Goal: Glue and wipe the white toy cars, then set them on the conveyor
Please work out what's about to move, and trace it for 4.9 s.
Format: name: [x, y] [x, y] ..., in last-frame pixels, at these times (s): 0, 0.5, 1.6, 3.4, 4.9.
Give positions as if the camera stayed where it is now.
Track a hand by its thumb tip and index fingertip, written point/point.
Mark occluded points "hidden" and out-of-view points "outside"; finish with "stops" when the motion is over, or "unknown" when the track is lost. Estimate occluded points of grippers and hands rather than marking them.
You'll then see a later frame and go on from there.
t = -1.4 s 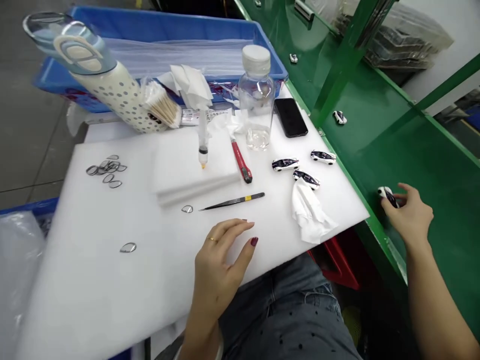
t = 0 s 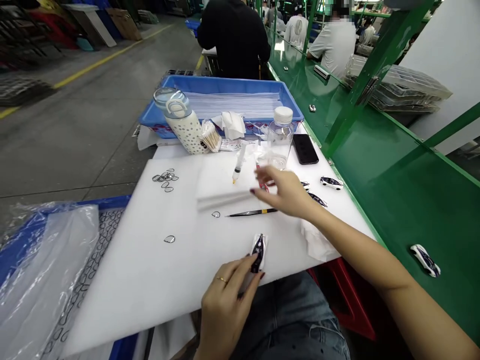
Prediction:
white and black toy car: [258, 253] [268, 257] [263, 246] [259, 241] [259, 241]
glue syringe: [239, 163] [236, 160] [302, 225] [241, 158] [241, 158]
white wiping tissue: [317, 242] [317, 242] [317, 242] hidden [285, 275]
small black-rimmed window piece: hidden hidden hidden outside [218, 285]
left hand: [253, 272]/[258, 256] [266, 266]/[269, 246] [270, 252]/[264, 237] outside [202, 283]/[204, 285]
right hand: [250, 200]/[248, 186] [233, 175]/[236, 170] [319, 201]/[300, 241] unknown

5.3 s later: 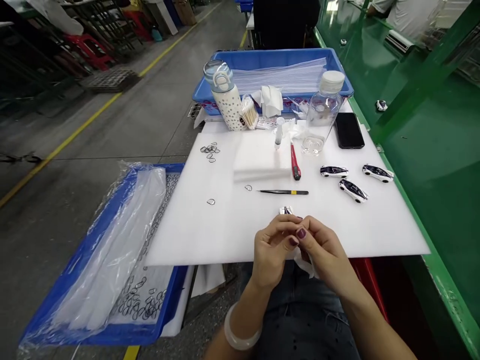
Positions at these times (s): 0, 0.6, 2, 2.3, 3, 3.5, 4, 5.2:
white and black toy car: [287, 212] [287, 212] [287, 220] [288, 222] [287, 223] [288, 223] [286, 219] hidden
white and black toy car: [381, 105] [381, 105] [381, 105] [381, 105] [381, 105] [381, 105] [381, 105] [391, 119]
white wiping tissue: [303, 260] [292, 245] [306, 227] [320, 222] [312, 224] [308, 223] [329, 195] [329, 195]
small black-rimmed window piece: [294, 232] [281, 237] hidden hidden hidden hidden hidden hidden
left hand: [298, 238]/[299, 231] [279, 240]/[281, 233] [286, 228]/[287, 215] [286, 235]/[291, 207] [289, 229]/[296, 209] [285, 226]/[294, 211] [264, 216]/[269, 203] [271, 217]/[274, 214]
right hand: [296, 229]/[301, 244] [296, 250]/[289, 247] [296, 221]/[296, 223] [310, 216]/[307, 221] [302, 218]/[301, 219] [297, 221]/[296, 221] [288, 221]/[293, 203] [376, 140]/[379, 129]

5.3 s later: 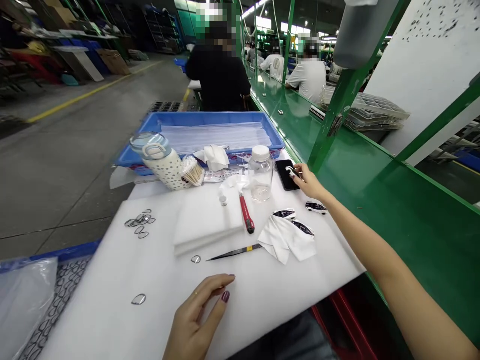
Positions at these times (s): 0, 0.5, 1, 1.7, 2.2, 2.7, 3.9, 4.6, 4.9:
white and black toy car: [293, 173] [223, 320] [242, 319] [245, 299] [246, 297] [248, 295] [242, 285] stops
glue syringe: [223, 199] [223, 199] [228, 197] [267, 279] [272, 278] [252, 293] [209, 212] stops
white wiping tissue: [286, 238] [286, 238] [286, 238] [286, 238] [286, 238] [286, 238] [288, 238] [297, 250] [302, 257]
left hand: [225, 293]/[231, 283] [230, 316]/[224, 284] [244, 330]/[252, 290] [263, 300]/[249, 277] stops
right hand: [297, 178]/[297, 170] [243, 303]/[221, 294] [222, 201]/[225, 205] [296, 253]/[279, 290] [296, 249]/[278, 291] [276, 262]/[270, 300] [295, 217]/[302, 234] unknown

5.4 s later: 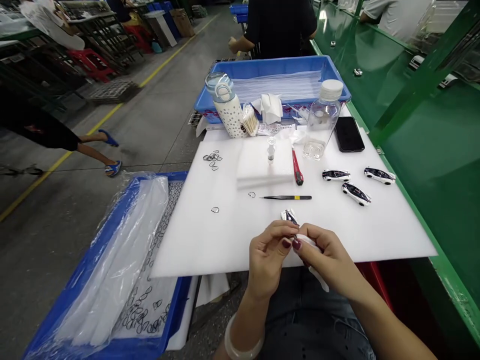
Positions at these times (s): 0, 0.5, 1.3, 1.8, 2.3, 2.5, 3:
white wiping tissue: [311, 252] [306, 234] [286, 242] [313, 222] [308, 225] [306, 223] [335, 206]
small black-rimmed window piece: [292, 238] [288, 238] [273, 236] [293, 230] hidden hidden hidden
left hand: [290, 240]/[294, 234] [287, 239]/[288, 233] [276, 237]/[277, 232] [289, 233]/[289, 227] [289, 230]/[287, 218] stops
right hand: [293, 241]/[302, 255] [292, 232]/[295, 239] [287, 249]/[281, 247] [309, 219]/[306, 223] [301, 223]/[300, 225] [298, 224]/[299, 225] [339, 196]/[333, 197]

